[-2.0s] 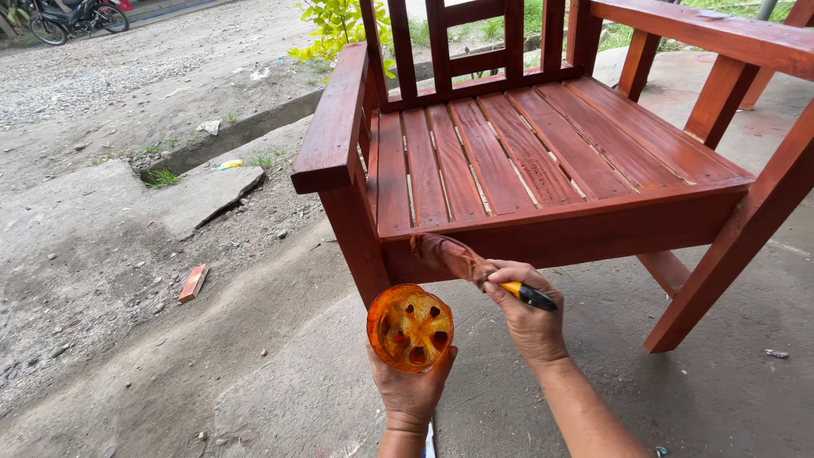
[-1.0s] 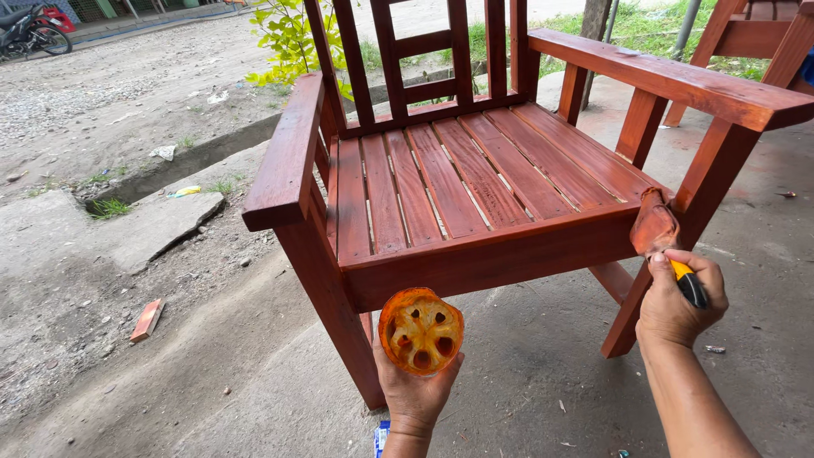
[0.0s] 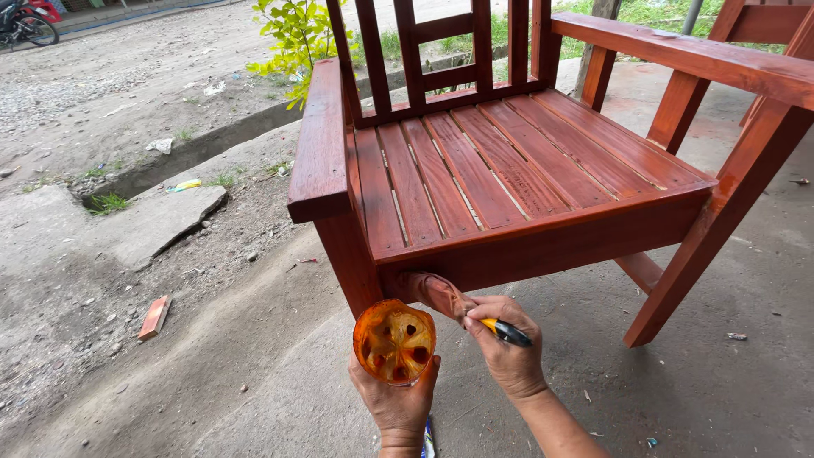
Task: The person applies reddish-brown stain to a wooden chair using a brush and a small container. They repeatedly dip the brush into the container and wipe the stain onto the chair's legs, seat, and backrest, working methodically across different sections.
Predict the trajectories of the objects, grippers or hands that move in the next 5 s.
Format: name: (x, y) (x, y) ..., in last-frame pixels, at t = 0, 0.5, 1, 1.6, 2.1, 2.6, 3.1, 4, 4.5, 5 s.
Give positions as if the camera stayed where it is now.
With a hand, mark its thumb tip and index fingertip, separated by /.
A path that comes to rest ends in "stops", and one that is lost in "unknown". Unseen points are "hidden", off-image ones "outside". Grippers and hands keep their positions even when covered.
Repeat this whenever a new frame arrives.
orange-stained plastic cup: (394, 342) (475, 330) (530, 316) (529, 317) (532, 302) (570, 285) (557, 294) (366, 350) (330, 354) (343, 363)
cloth-wrapped brush with yellow and black handle: (467, 312) (670, 273) (790, 245) (777, 246) (747, 261) (751, 246) (759, 265) (441, 357) (456, 323) (463, 357)
left hand: (438, 359)/(365, 338) (513, 348)/(444, 318) (569, 337)/(504, 304) (570, 339)/(501, 306) (572, 327)/(507, 295) (611, 310)/(541, 272) (601, 316)/(531, 280) (413, 363)/(336, 348) (384, 364)/(304, 356) (395, 370)/(315, 362)
right hand: (468, 321)/(474, 317) (667, 277)/(676, 274) (785, 245)/(792, 246) (766, 251)/(772, 259) (740, 259)/(748, 269) (736, 254)/(751, 254) (751, 259)/(763, 264) (431, 370)/(437, 372) (455, 341)/(463, 340) (458, 364)/(465, 364)

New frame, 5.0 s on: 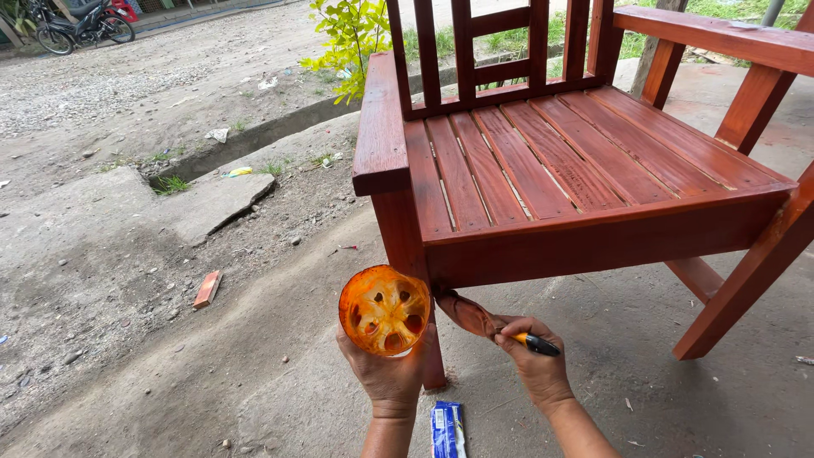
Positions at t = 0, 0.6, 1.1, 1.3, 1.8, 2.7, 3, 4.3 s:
orange-stained plastic cup: (384, 312) (370, 322) (374, 323) (381, 320) (382, 323) (436, 360) (446, 360) (416, 349)
cloth-wrapped brush with yellow and black handle: (499, 328) (483, 273) (502, 302) (501, 317) (490, 315) (449, 374) (494, 343) (485, 299)
left hand: (434, 325)/(358, 307) (420, 336)/(345, 319) (426, 340)/(344, 321) (433, 335)/(355, 317) (429, 338)/(350, 319) (475, 384)/(397, 331) (469, 392)/(400, 340) (445, 377)/(375, 338)
right hand: (493, 335)/(500, 336) (477, 271)/(484, 270) (498, 304)/(506, 303) (499, 320)/(507, 320) (487, 318)/(492, 318) (447, 387)/(444, 389) (498, 354)/(499, 354) (482, 300)/(488, 296)

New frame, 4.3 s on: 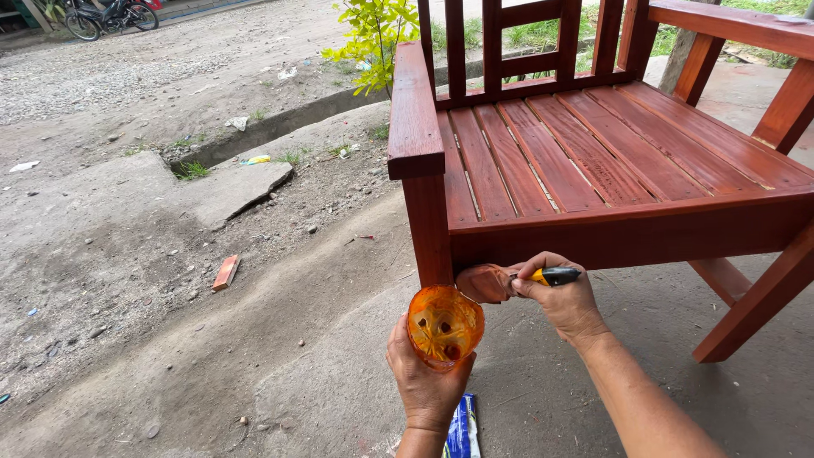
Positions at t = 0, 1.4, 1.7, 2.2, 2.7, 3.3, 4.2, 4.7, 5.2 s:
orange-stained plastic cup: (445, 326) (471, 323) (504, 310) (486, 278) (485, 260) (535, 257) (582, 254) (570, 251) (510, 252)
cloth-wrapped brush with yellow and black handle: (516, 280) (730, 244) (798, 235) (708, 272) (530, 324) (800, 273) outside outside (616, 304)
left hand: (473, 355)/(406, 313) (499, 349)/(434, 307) (533, 337)/(467, 292) (519, 307)/(449, 264) (523, 286)/(454, 249) (567, 285)/(503, 244) (615, 281)/(546, 236) (607, 280)/(537, 236) (548, 280)/(476, 238)
right hand: (514, 281)/(520, 277) (726, 240)/(746, 243) (794, 219)/outside (688, 263)/(707, 270) (519, 323)/(524, 325) (793, 268)/(802, 273) (802, 281)/outside outside (610, 298)/(619, 302)

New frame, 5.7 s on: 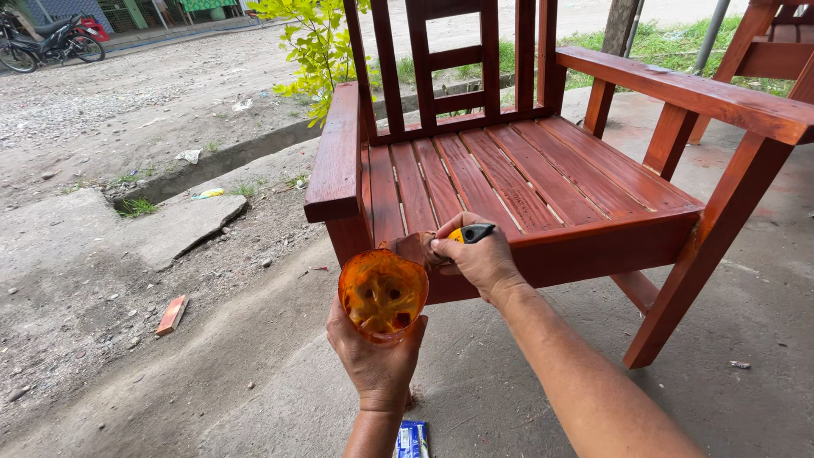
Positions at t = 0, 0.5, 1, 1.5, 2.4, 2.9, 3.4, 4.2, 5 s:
orange-stained plastic cup: (383, 295) (466, 265) (510, 296) (501, 322) (481, 316) (489, 312) (482, 308) (448, 306) (427, 285)
cloth-wrapped brush with yellow and black handle: (436, 243) (671, 217) (674, 222) (530, 337) (612, 286) (599, 285) (593, 281) (574, 300) (539, 287)
left hand: (424, 319)/(347, 287) (499, 289)/(430, 255) (536, 320)/(477, 272) (542, 357)/(475, 293) (505, 355)/(447, 295) (514, 350)/(453, 293) (506, 345)/(446, 288) (475, 340)/(412, 289) (465, 313)/(393, 273)
right hand: (434, 241)/(439, 238) (669, 210)/(679, 205) (674, 229)/(682, 225) (529, 348)/(524, 349) (610, 288)/(614, 288) (591, 285)/(597, 285) (587, 278)/(594, 280) (572, 296)/(578, 300) (534, 291)/(542, 288)

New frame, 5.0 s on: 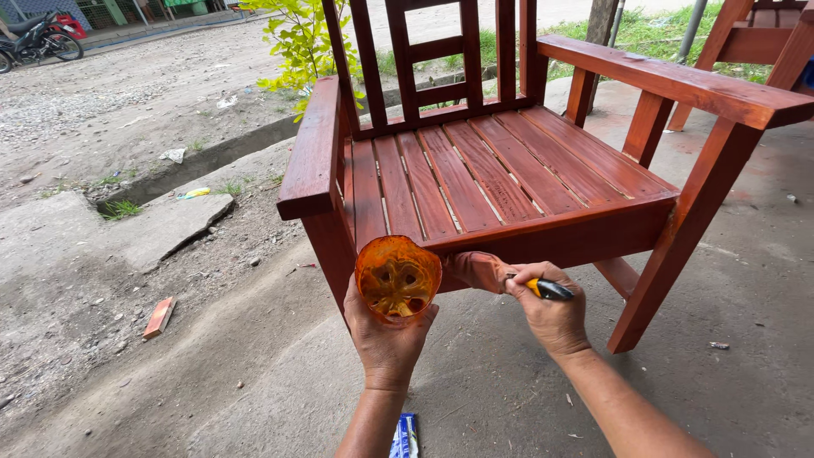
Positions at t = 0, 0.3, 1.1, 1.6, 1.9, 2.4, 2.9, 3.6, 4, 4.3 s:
orange-stained plastic cup: (398, 280) (479, 266) (617, 215) (573, 214) (559, 219) (562, 230) (564, 233) (551, 270) (546, 284) (542, 293)
cloth-wrapped brush with yellow and black handle: (510, 279) (652, 245) (680, 257) (656, 202) (644, 162) (642, 160) (655, 150) (619, 266) (604, 288) (597, 285)
left hand: (437, 306)/(363, 269) (513, 293)/(445, 251) (642, 246)/(578, 198) (594, 244)/(542, 193) (577, 251)/(528, 199) (579, 262)/(532, 208) (582, 265)/(534, 210) (569, 302)/(522, 250) (561, 311)/(516, 263) (557, 318)/(512, 273)
right hand: (506, 282)/(514, 279) (650, 243)/(657, 244) (667, 260)/(682, 259) (652, 189)/(659, 194) (640, 158)/(649, 165) (636, 161)/(636, 163) (650, 162)/(646, 158) (607, 283)/(608, 266) (594, 307)/(591, 290) (594, 296)/(592, 288)

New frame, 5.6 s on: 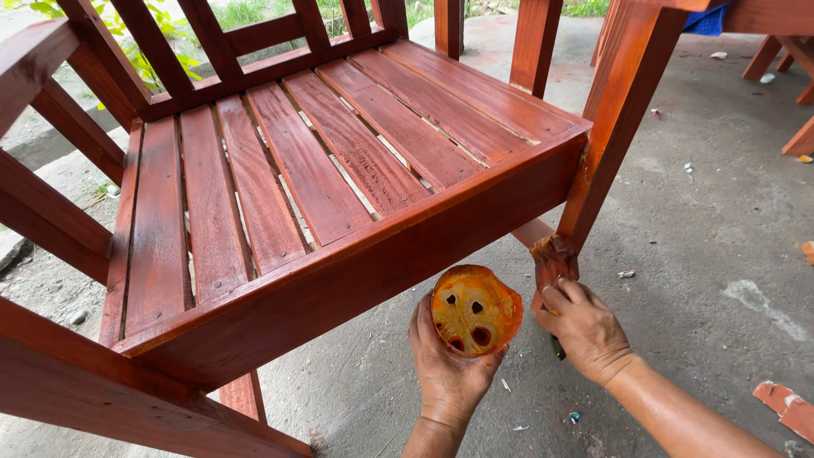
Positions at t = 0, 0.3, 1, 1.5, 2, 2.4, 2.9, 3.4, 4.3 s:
orange-stained plastic cup: (476, 312) (477, 309) (474, 305) (483, 312) (485, 318) (475, 318) (483, 314) (458, 310) (513, 311)
cloth-wrapped brush with yellow and black handle: (557, 295) (551, 302) (525, 309) (537, 295) (545, 290) (526, 315) (547, 302) (505, 261) (614, 279)
left hand: (509, 344)/(428, 293) (507, 342)/(432, 292) (506, 332)/(433, 290) (513, 342)/(439, 295) (517, 350)/(439, 300) (504, 349)/(431, 304) (510, 345)/(439, 298) (485, 337)/(416, 301) (544, 342)/(469, 298)
right hand: (558, 324)/(538, 313) (548, 332)/(536, 322) (523, 322)/(515, 313) (540, 311)/(533, 306) (550, 308)/(542, 299) (523, 319)/(520, 321) (556, 333)/(545, 326) (499, 254)/(496, 258) (618, 284)/(619, 277)

